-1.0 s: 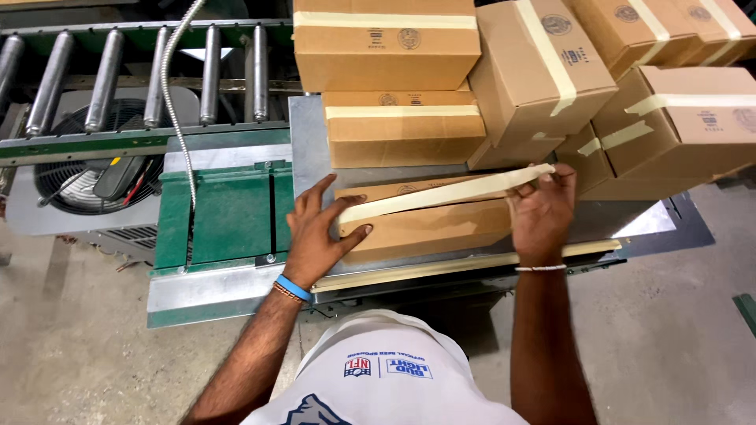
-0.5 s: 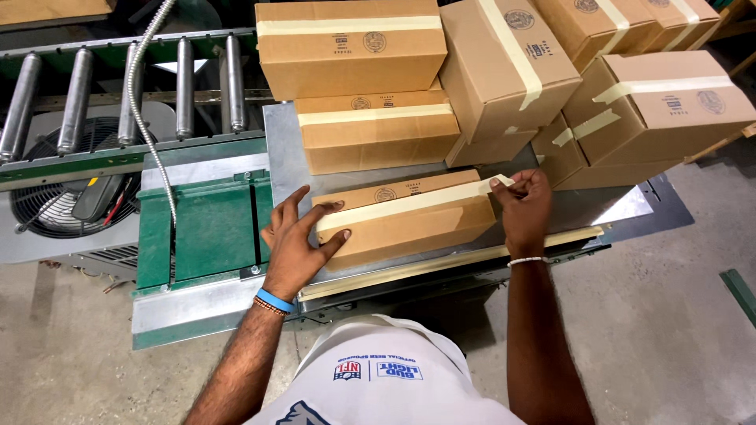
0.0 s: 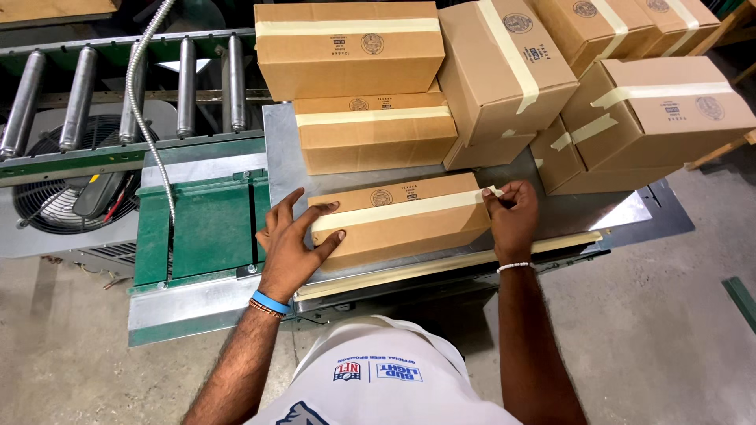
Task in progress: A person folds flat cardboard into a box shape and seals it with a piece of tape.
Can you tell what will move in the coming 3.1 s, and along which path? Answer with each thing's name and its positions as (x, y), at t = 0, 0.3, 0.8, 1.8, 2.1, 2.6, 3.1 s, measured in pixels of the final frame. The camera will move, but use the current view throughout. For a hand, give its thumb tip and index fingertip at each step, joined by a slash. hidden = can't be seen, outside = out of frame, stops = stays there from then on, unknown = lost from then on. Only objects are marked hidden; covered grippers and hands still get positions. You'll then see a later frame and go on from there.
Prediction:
left hand: (341, 238)/(337, 207) (345, 236)/(341, 206) (484, 245)/(481, 204) (353, 227)/(324, 198) stops
right hand: (487, 190)/(500, 192) (480, 193)/(494, 198) (471, 193)/(473, 195) (466, 189)/(469, 197) (464, 191)/(464, 209) (461, 198)/(460, 210) (470, 182)/(453, 189)

